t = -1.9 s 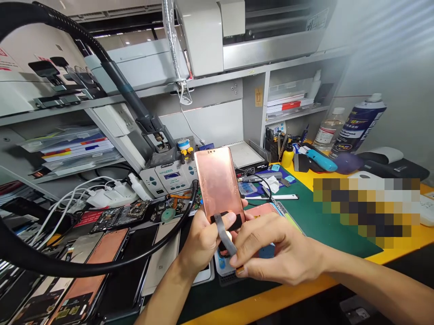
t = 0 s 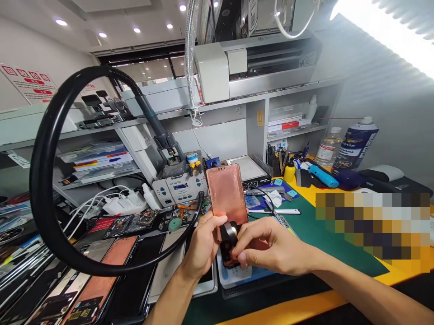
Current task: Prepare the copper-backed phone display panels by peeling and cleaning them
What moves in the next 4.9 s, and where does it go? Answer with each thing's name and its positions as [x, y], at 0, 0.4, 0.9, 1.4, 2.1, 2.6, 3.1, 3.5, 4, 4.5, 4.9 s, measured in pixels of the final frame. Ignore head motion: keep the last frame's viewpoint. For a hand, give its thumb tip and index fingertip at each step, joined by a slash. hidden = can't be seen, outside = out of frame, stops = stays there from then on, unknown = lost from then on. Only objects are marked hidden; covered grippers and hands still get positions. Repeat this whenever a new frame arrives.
copper-backed phone display panel: [227, 200] [245, 214] [266, 233] [272, 238] [274, 239] [273, 241] [276, 242] [275, 244] [275, 246] [267, 240] [267, 239]
left hand: [227, 215]/[226, 220] [242, 230]/[243, 233] [260, 246]/[270, 261] [266, 252]/[265, 278] [262, 255]/[263, 279] [257, 257]/[258, 284] [261, 258]/[259, 282] [257, 258]/[254, 280] [261, 260]/[255, 279] [260, 253]/[260, 282] [258, 253]/[260, 276]
right hand: [239, 263]/[233, 262] [268, 195]/[270, 174] [265, 198]/[265, 201] [267, 203]/[264, 202] [269, 205]/[271, 211] [273, 201]/[269, 210] [271, 203]/[272, 214] [271, 207]/[271, 211] [272, 211]/[271, 211] [273, 205]/[278, 217] [275, 203]/[284, 219]

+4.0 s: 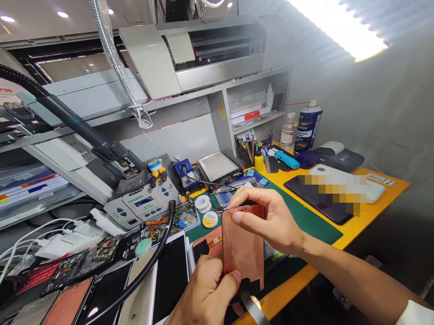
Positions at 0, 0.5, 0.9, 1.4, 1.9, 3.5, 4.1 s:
copper-backed phone display panel: [243, 249] [234, 246] [234, 246] [234, 250] [215, 232] [191, 233] [182, 256]
left hand: [235, 265]/[231, 288] [231, 261]/[236, 291] [229, 262]/[236, 283] [231, 285]/[236, 281] [215, 234]/[222, 248] [145, 222]/[182, 209] [126, 232]/[192, 223]
right hand: [233, 215]/[231, 215] [229, 211]/[239, 221] [230, 209]/[245, 221] [227, 205]/[236, 218] [223, 198]/[229, 209] [212, 215]/[184, 255] [207, 239]/[183, 246]

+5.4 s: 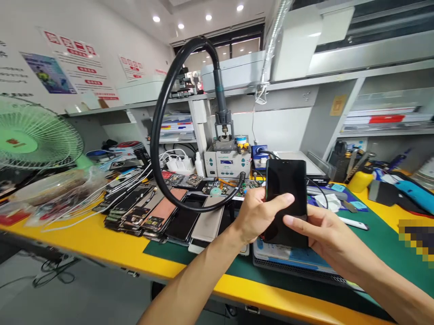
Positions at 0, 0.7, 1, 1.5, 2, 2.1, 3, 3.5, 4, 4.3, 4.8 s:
copper-backed phone display panel: [286, 202] [284, 202] [285, 203] [276, 202] [249, 185] [251, 185] [248, 186] [243, 182] [244, 183] [245, 184] [248, 185]
left hand: [298, 197]/[290, 206] [288, 191]/[276, 210] [269, 180]/[270, 199] [256, 171]/[295, 190] [238, 167]/[262, 169] [239, 166]/[265, 170] [237, 165]/[260, 168] [229, 159]/[253, 160] [231, 162]/[256, 161] [232, 163]/[255, 162] [234, 164]/[264, 171]
right hand: [282, 220]/[280, 220] [292, 219]/[291, 224] [293, 219]/[291, 226] [294, 208]/[294, 227] [433, 164]/outside outside [385, 189]/[397, 189] [353, 195]/[359, 195] [323, 211]/[327, 212] [325, 201]/[329, 203] [311, 192]/[312, 187]

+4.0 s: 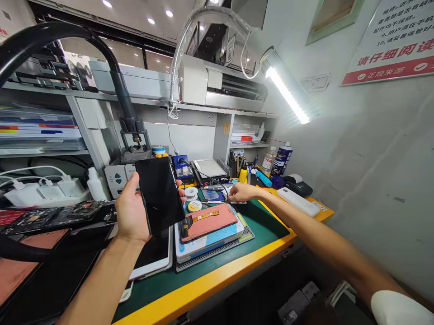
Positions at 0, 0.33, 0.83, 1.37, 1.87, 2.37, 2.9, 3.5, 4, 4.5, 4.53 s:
copper-backed phone display panel: [160, 194] [161, 194] [164, 194] [174, 200] [178, 202] stops
grey pen-shaped rotary tool: hidden hidden hidden [230, 182] [240, 163] [216, 206] [204, 208] stops
left hand: [142, 174]/[171, 171] [143, 176]/[171, 171] [146, 176]/[178, 178] [161, 176]/[195, 191] [167, 178]/[195, 184] [164, 181]/[191, 184] [166, 183]/[195, 183] [164, 182]/[195, 183] [161, 181]/[191, 179] stops
right hand: [227, 200]/[230, 201] [228, 193]/[231, 194] [220, 189]/[221, 185] [222, 183]/[223, 179] [236, 149]/[221, 144] [214, 207]/[205, 189] [206, 228]/[194, 201] [204, 229]/[195, 201] [207, 226]/[196, 202] stops

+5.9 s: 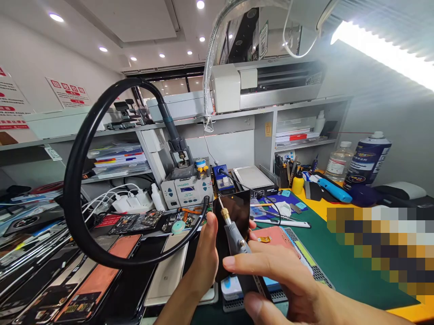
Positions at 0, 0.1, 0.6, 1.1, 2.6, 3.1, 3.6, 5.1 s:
copper-backed phone display panel: [228, 235] [227, 235] [224, 234] [223, 229] [221, 229] [220, 229] [222, 230] [235, 237]
grey pen-shaped rotary tool: [244, 262] [244, 262] [247, 258] [267, 250] [262, 249] [263, 247] [261, 253] [280, 202]
left hand: [215, 207]/[242, 211] [215, 207]/[246, 212] [207, 206]/[237, 201] [203, 202]/[224, 192] [201, 203]/[234, 202] [198, 202]/[225, 195] [206, 202]/[241, 205] [236, 214]/[261, 223]
right hand: [255, 299]/[230, 264] [254, 295]/[230, 262] [261, 288]/[235, 259] [261, 258]/[262, 204] [251, 220]/[240, 244] [252, 217]/[242, 243] [247, 224]/[236, 249] [257, 205]/[261, 200]

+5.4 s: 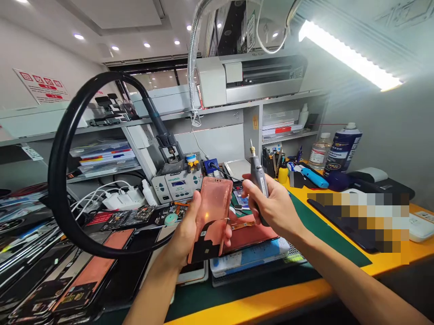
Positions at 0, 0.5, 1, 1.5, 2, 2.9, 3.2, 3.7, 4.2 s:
copper-backed phone display panel: [211, 220] [194, 205] [198, 202] [199, 204] stops
grey pen-shaped rotary tool: [259, 186] [251, 218] [258, 218] [259, 218] stops
left hand: [198, 190]/[235, 214] [186, 187]/[210, 189] [188, 192]/[207, 187] [191, 192]/[208, 186] [193, 193]/[209, 185] [195, 198]/[209, 186] [195, 198]/[208, 187] [195, 199]/[208, 187] [196, 193]/[211, 189]
right hand: [245, 180]/[244, 183] [236, 205]/[223, 188] [243, 206]/[226, 189] stops

